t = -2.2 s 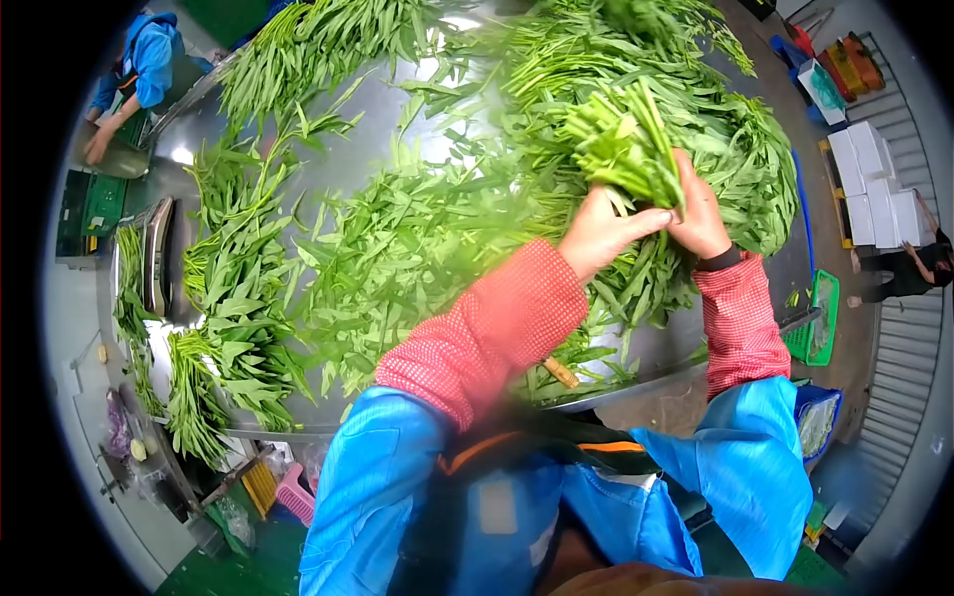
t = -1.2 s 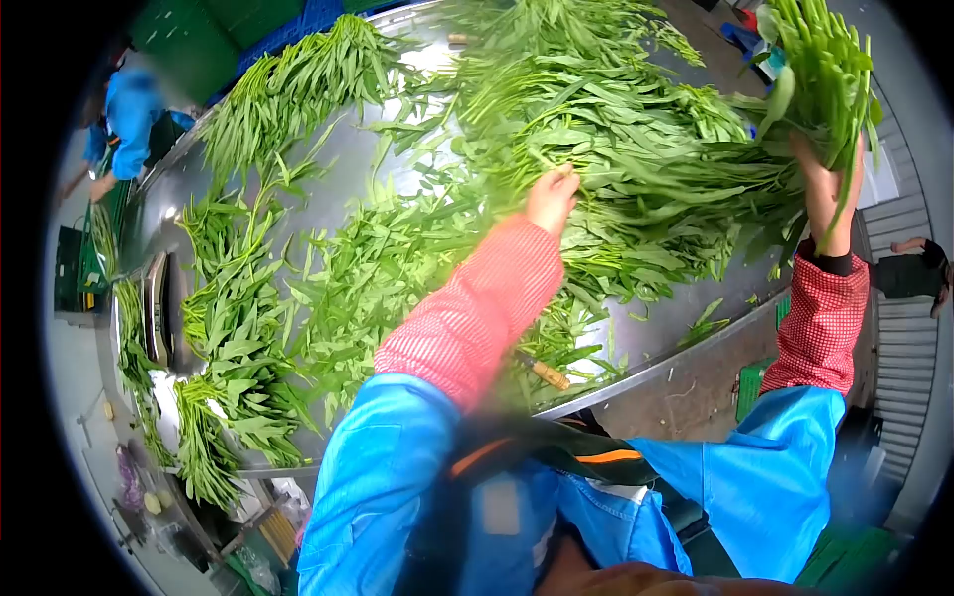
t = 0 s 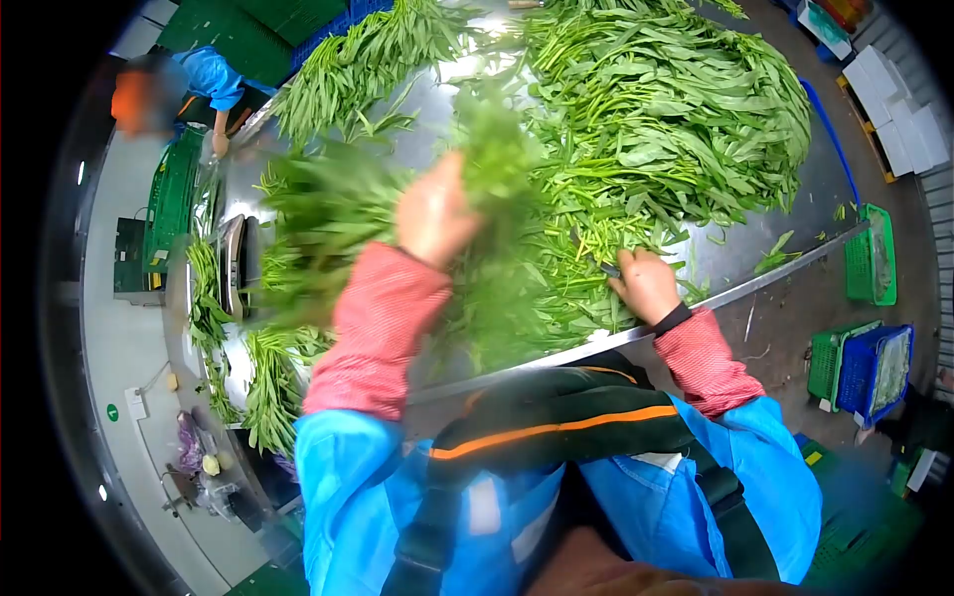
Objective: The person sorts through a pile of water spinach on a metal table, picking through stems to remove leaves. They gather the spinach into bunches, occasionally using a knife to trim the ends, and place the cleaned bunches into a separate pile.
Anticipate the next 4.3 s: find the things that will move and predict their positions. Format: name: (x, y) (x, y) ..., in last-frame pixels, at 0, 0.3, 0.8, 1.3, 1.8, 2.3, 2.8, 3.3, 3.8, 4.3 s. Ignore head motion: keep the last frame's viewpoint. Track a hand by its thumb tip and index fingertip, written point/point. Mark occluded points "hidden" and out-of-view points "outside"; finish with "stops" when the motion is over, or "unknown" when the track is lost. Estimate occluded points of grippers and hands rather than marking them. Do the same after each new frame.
bunch of water spinach: (391, 209) (465, 228) (458, 244) (450, 242) (380, 225) (426, 211) (430, 201) (428, 247) (407, 247) (412, 252)
wooden-handled knife: (611, 271) (625, 236) (624, 238) (623, 239) (646, 247) (669, 255) stops
left hand: (477, 201)/(463, 158) (528, 241)/(509, 215) (525, 239)/(509, 221) (523, 239)/(503, 220) (324, 170)/(340, 162) (406, 214)/(365, 160) (468, 272)/(425, 238) (379, 272)/(375, 223) (350, 272)/(356, 238) (351, 272)/(369, 232)
right hand: (616, 277)/(627, 264) (633, 263)/(626, 258) (556, 221)/(559, 224) (629, 259)/(633, 262) (559, 248)/(588, 157) (446, 224)/(438, 198) (446, 230)/(434, 217) (496, 199)/(524, 166) (465, 191)/(481, 192) (481, 187)/(480, 197)

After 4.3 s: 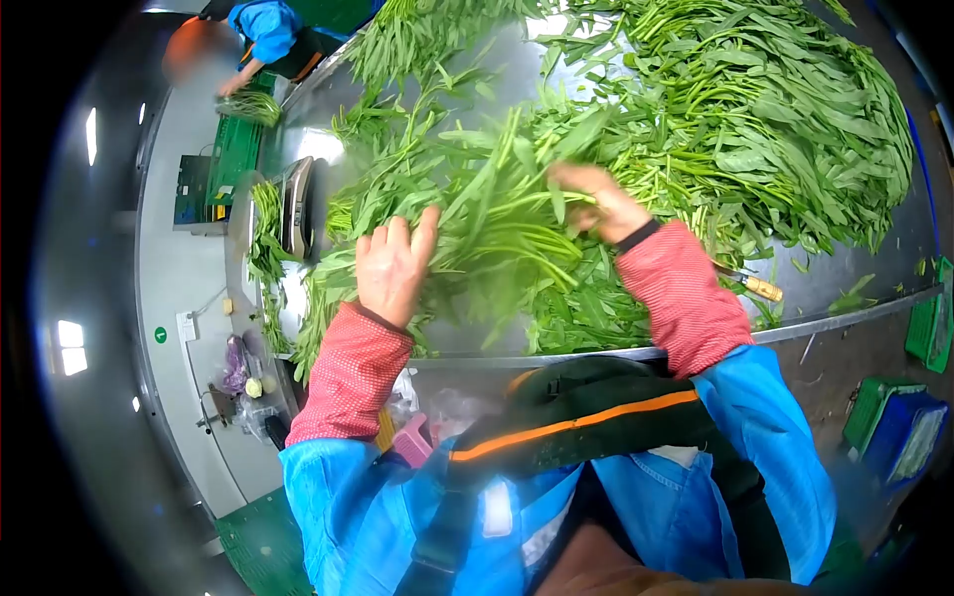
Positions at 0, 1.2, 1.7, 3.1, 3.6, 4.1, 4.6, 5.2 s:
bunch of water spinach: (477, 231) (477, 253) (462, 257) (428, 273) (423, 281) (405, 271) (405, 261) (444, 235)
left hand: (409, 245)/(432, 206) (397, 277)/(407, 231) (405, 289)/(399, 250) (434, 330)/(443, 309) (433, 341)/(446, 314) (408, 331)/(412, 287) (415, 323)/(421, 281) (385, 261)/(395, 220)
right hand: (561, 170)/(560, 179) (568, 152)/(559, 138) (617, 110)/(613, 111) (588, 134)/(588, 127) (560, 163)/(539, 159) (633, 151)/(594, 146) (546, 154)/(537, 154) (554, 125)/(549, 122)

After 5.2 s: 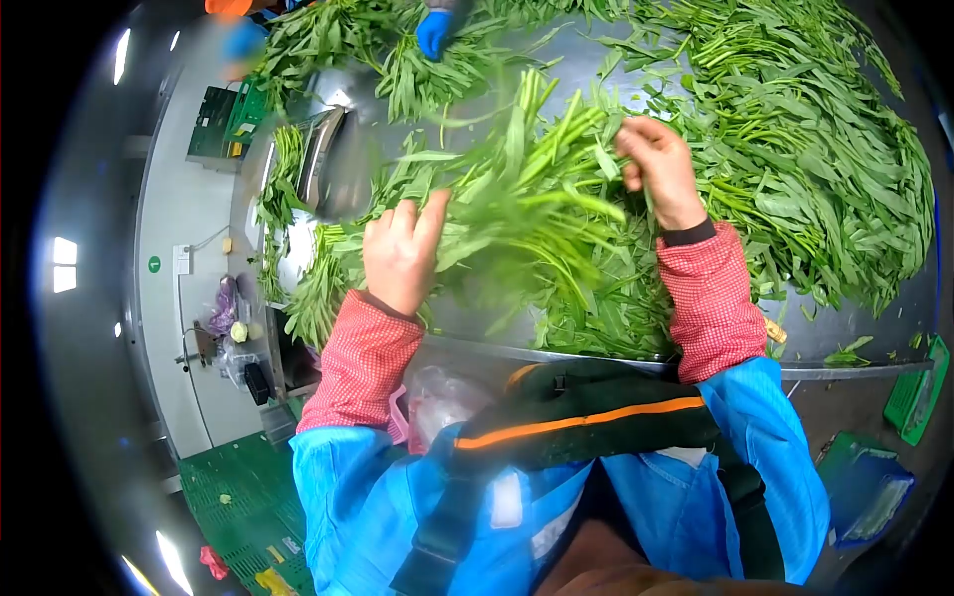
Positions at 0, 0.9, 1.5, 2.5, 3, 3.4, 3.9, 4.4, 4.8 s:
bunch of water spinach: (489, 216) (473, 225) (497, 226) (482, 215) (468, 216) (470, 211) (452, 232) (468, 224) (535, 243)
left hand: (420, 230)/(442, 190) (410, 245)/(426, 205) (440, 233)/(451, 200) (459, 255)/(464, 214) (443, 260)/(446, 219) (451, 263)/(459, 225) (446, 291)/(454, 255) (440, 294)/(451, 269) (476, 264)/(485, 215)
right hand: (621, 131)/(615, 127) (586, 194)/(581, 171) (590, 202)/(575, 193) (551, 208)/(557, 185) (655, 161)/(644, 160) (584, 189)/(579, 172) (584, 182)/(590, 172) (560, 210)/(554, 197) (555, 209)/(546, 208)

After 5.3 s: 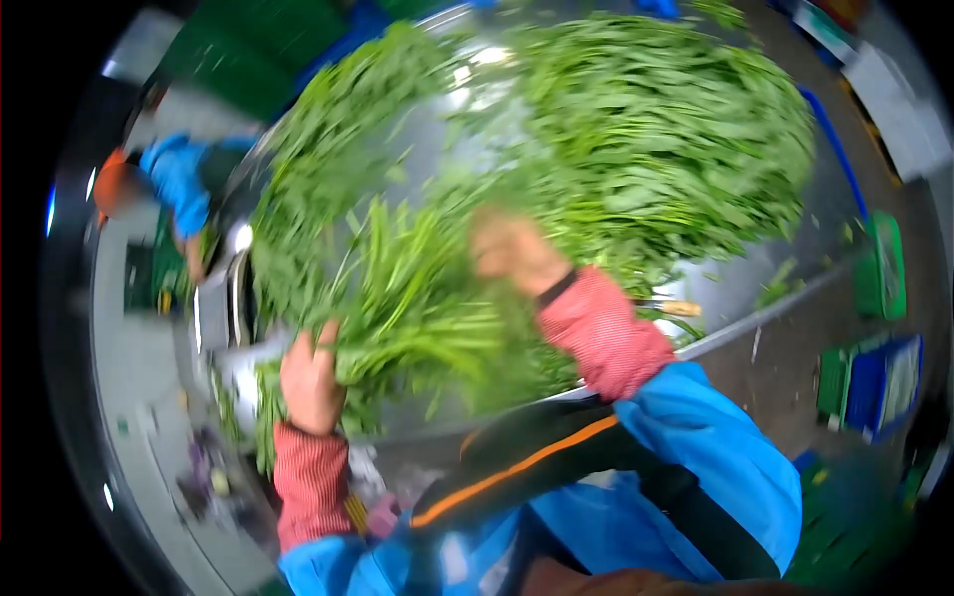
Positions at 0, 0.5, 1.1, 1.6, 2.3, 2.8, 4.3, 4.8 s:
bunch of water spinach: (391, 320) (371, 328) (389, 339) (395, 346) (388, 345) (384, 344) (375, 358) (362, 367)
left hand: (328, 362)/(331, 323) (326, 344)/(335, 311) (339, 350)/(352, 321) (344, 368)/(362, 342) (344, 376)/(338, 344) (364, 388)/(352, 363) (387, 407)/(392, 385) (374, 423)/(383, 406)
right hand: (491, 215)/(473, 219) (413, 257)/(417, 226) (417, 259)/(451, 227) (495, 241)/(499, 231) (471, 204)/(465, 210) (532, 158)/(517, 157) (421, 266)/(419, 256) (430, 253)/(432, 247)

